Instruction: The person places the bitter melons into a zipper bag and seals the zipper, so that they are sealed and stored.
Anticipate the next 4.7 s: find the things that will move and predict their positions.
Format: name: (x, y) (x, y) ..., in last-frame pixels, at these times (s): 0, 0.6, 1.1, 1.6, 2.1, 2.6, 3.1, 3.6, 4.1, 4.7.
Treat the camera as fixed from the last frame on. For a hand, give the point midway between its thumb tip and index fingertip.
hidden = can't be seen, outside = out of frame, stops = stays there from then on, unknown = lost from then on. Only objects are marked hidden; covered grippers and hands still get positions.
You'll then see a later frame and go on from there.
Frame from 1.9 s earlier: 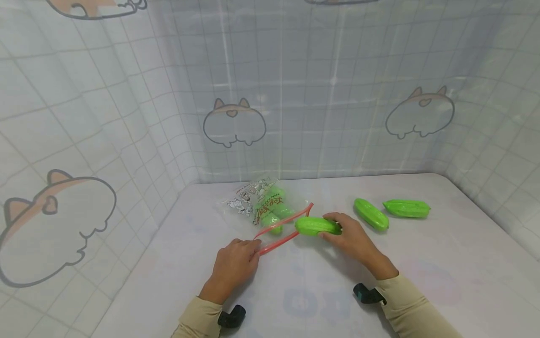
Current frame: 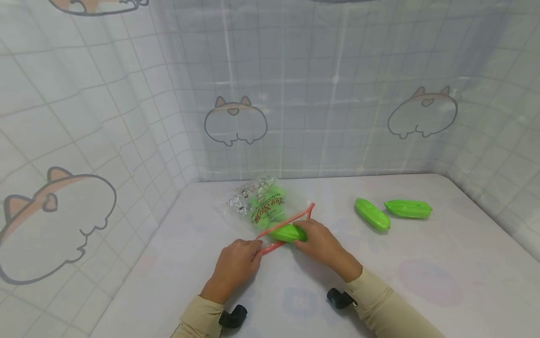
green toy bitter melon: (286, 233) (281, 230) (283, 231) (282, 231) (277, 229) (273, 230) stops
right hand: (283, 235) (280, 238) (283, 239) (286, 247) (282, 252) (271, 258) (268, 256) (269, 253) (295, 241) (322, 233)

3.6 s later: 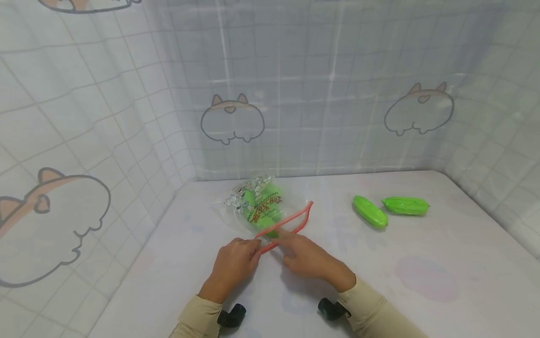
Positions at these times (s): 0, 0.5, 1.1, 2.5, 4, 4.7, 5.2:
right hand: (267, 252) (293, 239) (320, 231) (364, 209) (368, 213) (366, 216) (363, 216)

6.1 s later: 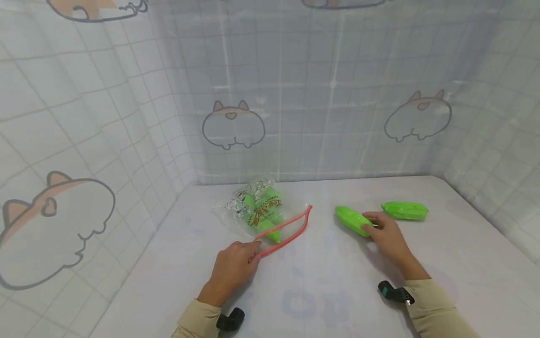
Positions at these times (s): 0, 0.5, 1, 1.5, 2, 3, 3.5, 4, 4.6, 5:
green toy bitter melon: (354, 222) (350, 221) (342, 222) (333, 227) (328, 230) (322, 233) (311, 231) (302, 227) (295, 221) (294, 222)
right hand: (354, 220) (349, 220) (341, 221) (331, 227) (326, 230) (320, 233) (307, 231) (296, 227) stops

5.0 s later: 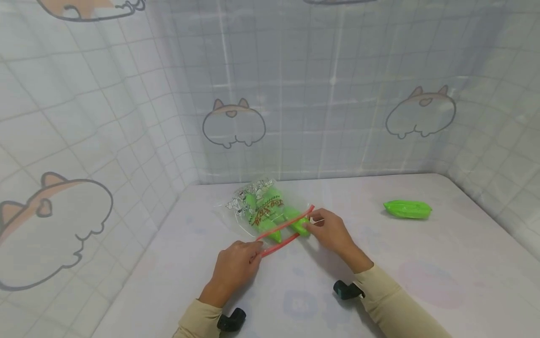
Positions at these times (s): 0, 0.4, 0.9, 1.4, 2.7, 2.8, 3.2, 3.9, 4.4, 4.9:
green toy bitter melon: (296, 222) (296, 220) (293, 219) (290, 217) (288, 214) stops
right hand: (296, 224) (300, 232) (295, 241) (290, 243) (284, 244) (283, 244) (284, 243) (310, 231) (329, 223) (344, 217)

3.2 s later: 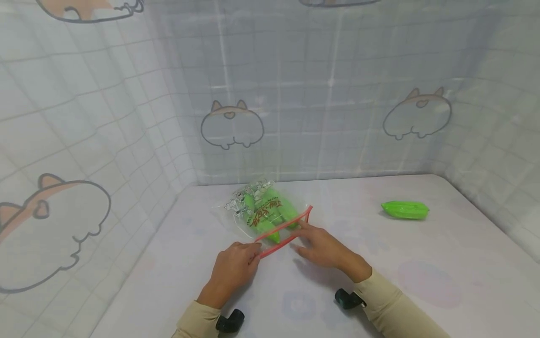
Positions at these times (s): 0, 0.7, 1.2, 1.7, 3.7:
right hand: (282, 244) (307, 232) (326, 224) (341, 218) unknown

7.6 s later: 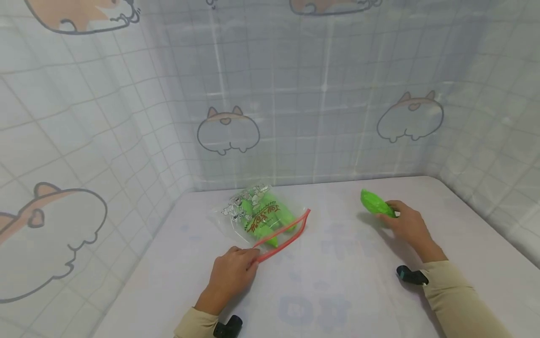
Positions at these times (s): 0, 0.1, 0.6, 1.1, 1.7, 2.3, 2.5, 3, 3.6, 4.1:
green toy bitter melon: (378, 205) (376, 204) (364, 207) (357, 208) (346, 212) (333, 220) (330, 222) (324, 227) (311, 235) (304, 239)
right hand: (374, 211) (371, 211) (361, 213) (353, 214) (342, 218) (327, 223) (323, 225) (318, 230) (310, 237) (302, 241)

